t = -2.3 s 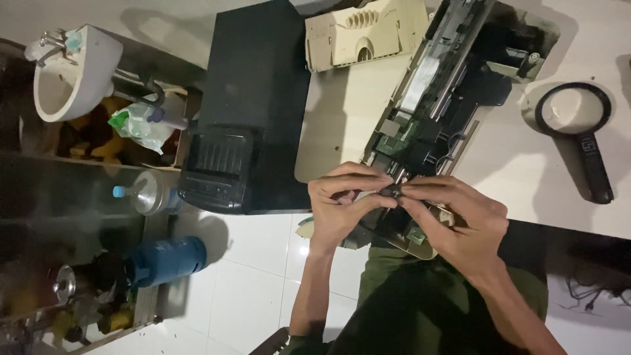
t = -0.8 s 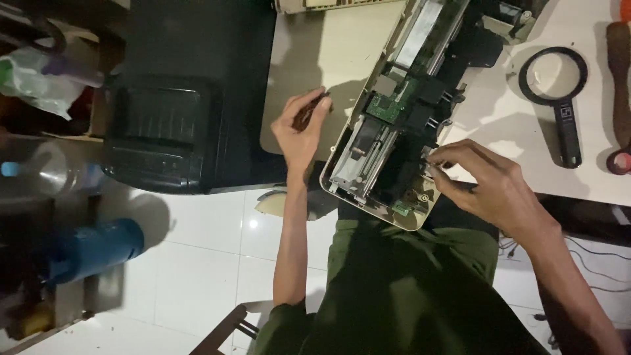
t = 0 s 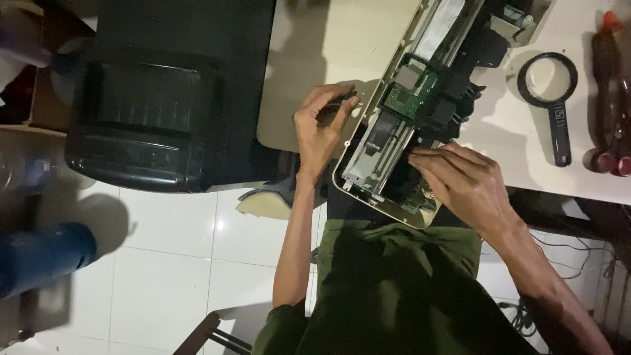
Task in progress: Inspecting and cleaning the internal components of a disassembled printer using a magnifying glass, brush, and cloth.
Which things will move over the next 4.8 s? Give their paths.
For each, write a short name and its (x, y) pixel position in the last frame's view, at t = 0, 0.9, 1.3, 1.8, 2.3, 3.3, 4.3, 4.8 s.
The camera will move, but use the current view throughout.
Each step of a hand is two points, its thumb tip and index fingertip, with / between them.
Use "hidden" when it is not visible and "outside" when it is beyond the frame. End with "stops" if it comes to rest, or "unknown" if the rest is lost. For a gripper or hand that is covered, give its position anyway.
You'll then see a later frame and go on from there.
small black printer part: (347, 96) (348, 94) (389, 141) hidden hidden hidden hidden hidden
left hand: (357, 98)/(355, 89) (353, 102)/(351, 90) (389, 149)/(387, 136) (425, 164)/(428, 159) (419, 166)/(427, 160) (418, 155)/(425, 154) (417, 162)/(418, 158) (419, 157)/(421, 158)
right hand: (418, 164)/(409, 160) (477, 171)/(477, 167) (514, 187)/(507, 181) (491, 205)/(484, 200) (482, 208)/(479, 201) (465, 214)/(468, 201) stops

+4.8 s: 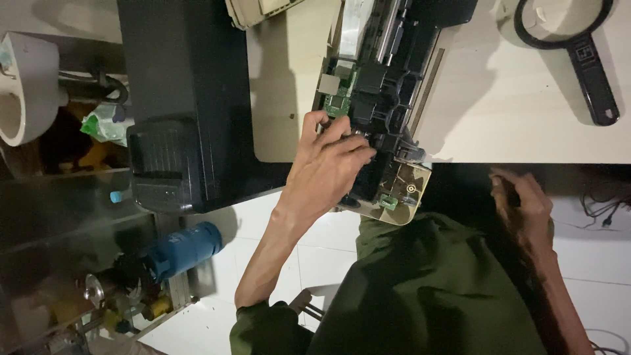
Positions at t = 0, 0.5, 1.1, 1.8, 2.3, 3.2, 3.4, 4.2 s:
left hand: (365, 150)/(370, 151) (362, 145)/(368, 153) (357, 151)/(374, 145) (365, 141)/(369, 154) (361, 153)/(368, 155) (358, 176)/(361, 150) (357, 176)/(365, 148) (360, 170)/(363, 158)
right hand: (497, 185)/(494, 172) (496, 184)/(493, 171) (495, 187)/(494, 172) (391, 153)/(401, 161) (392, 153)/(394, 157) (385, 153)/(387, 149) (385, 154)/(383, 145) (398, 154)/(401, 168)

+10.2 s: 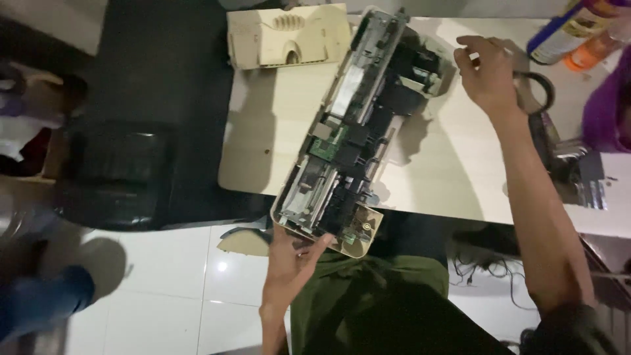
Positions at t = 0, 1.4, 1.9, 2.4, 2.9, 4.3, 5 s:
disassembled printer: (361, 123) (361, 130) (363, 137) (365, 138) (368, 137) (363, 131) (366, 131)
brown-handled brush: (513, 131) (513, 131) (513, 131) (513, 131) (522, 134) (513, 66) (526, 76)
left hand: (315, 234)/(284, 214) (244, 134)/(238, 111) (251, 125)/(253, 101) (243, 117)/(235, 105) (243, 122)/(251, 107) (384, 122)/(366, 77) (375, 122)/(361, 91)
right hand: (458, 51)/(458, 41) (475, 170)/(479, 192) (468, 193)/(470, 193) (477, 197)/(479, 195) (509, 156)/(522, 146) (504, 60)/(506, 67) (520, 69)/(522, 79)

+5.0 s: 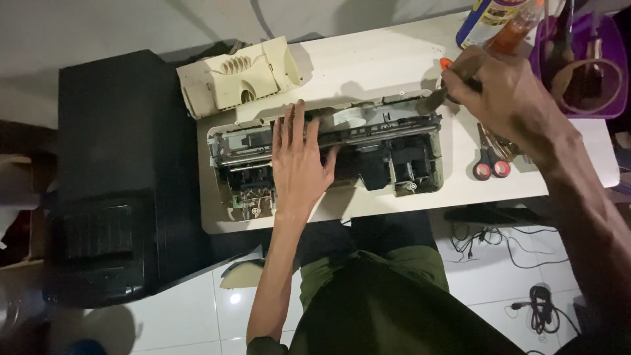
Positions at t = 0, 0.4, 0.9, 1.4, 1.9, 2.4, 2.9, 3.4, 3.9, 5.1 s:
brown-handled brush: (452, 83) (436, 88) (410, 90) (392, 126) (474, 89) (355, 98) (358, 91) (396, 85) (446, 94) (442, 97)
left hand: (336, 145)/(316, 122) (339, 145)/(320, 117) (343, 146)/(326, 113) (341, 140)/(324, 115) (329, 133)/(319, 108) (298, 133)/(298, 129) (284, 135)/(291, 132) (291, 135)/(300, 134) (307, 150)/(314, 132) (204, 213)/(223, 195)
right hand: (445, 78)/(450, 84) (430, 85)/(430, 89) (400, 101)/(404, 94) (402, 133)/(391, 119) (452, 92)/(449, 85) (337, 109)/(339, 101) (339, 102)/(339, 97) (382, 96)/(397, 102) (448, 107)/(447, 85) (468, 168)/(469, 164)

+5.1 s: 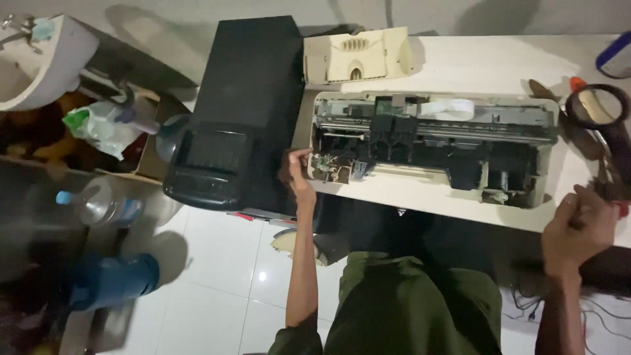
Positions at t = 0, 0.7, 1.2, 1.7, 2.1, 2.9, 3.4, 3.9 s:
pale cleaning cloth: hidden hidden hidden hidden hidden (427, 228) (500, 174) (447, 109)
left hand: (293, 160)/(310, 152) (296, 163)/(310, 155) (303, 159)/(307, 150) (298, 152)/(308, 149) (299, 151)/(304, 145) (300, 144)/(308, 138) (416, 98)/(410, 90) (405, 107)/(404, 99)
right hand: (575, 194)/(578, 189) (569, 194)/(568, 191) (587, 222)/(575, 219) (428, 195)/(434, 202) (421, 176)/(419, 180) (431, 206)/(435, 208) (498, 184)/(491, 157) (468, 113)/(433, 108)

